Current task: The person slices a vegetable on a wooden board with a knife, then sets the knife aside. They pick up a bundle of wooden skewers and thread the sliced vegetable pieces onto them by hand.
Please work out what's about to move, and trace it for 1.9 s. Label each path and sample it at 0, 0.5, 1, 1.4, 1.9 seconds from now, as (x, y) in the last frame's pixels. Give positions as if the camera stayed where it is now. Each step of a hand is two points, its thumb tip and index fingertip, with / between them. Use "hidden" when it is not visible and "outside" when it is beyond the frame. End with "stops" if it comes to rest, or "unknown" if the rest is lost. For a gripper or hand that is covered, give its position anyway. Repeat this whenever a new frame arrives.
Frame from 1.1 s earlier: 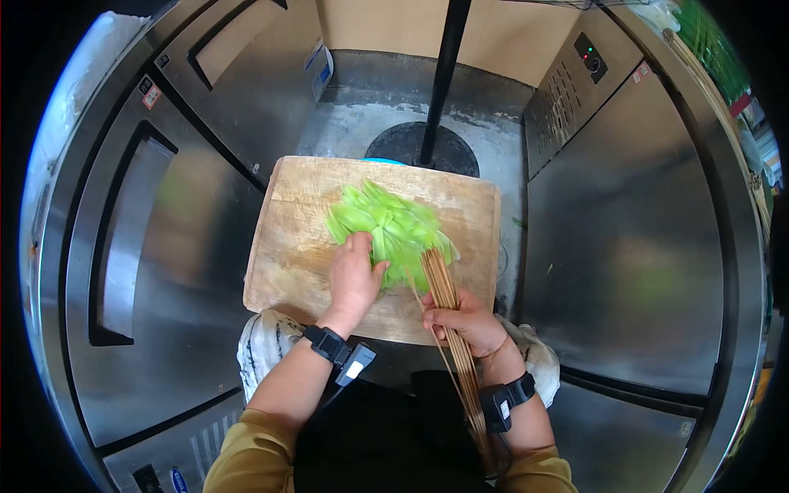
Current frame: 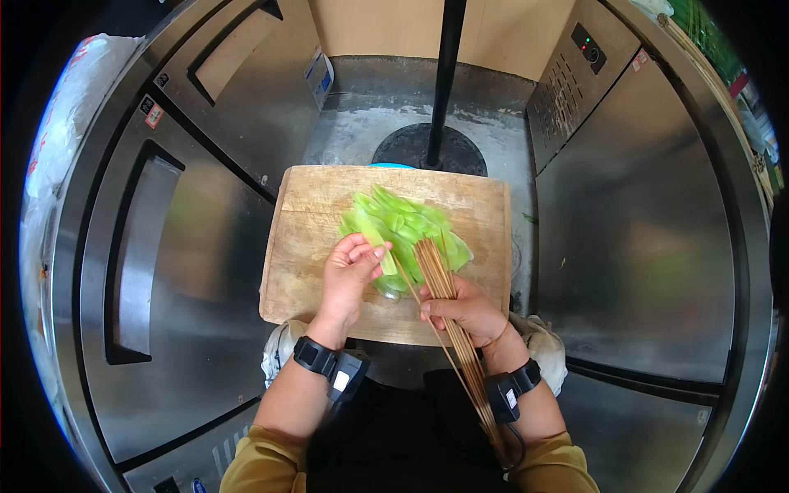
thin green vegetable slice: (377, 245) (374, 242) (385, 261) (395, 268) (393, 265)
left hand: (381, 248)/(376, 238) (380, 252)/(372, 234) (383, 254)/(386, 249) (392, 263)/(394, 262) (378, 251)/(376, 235)

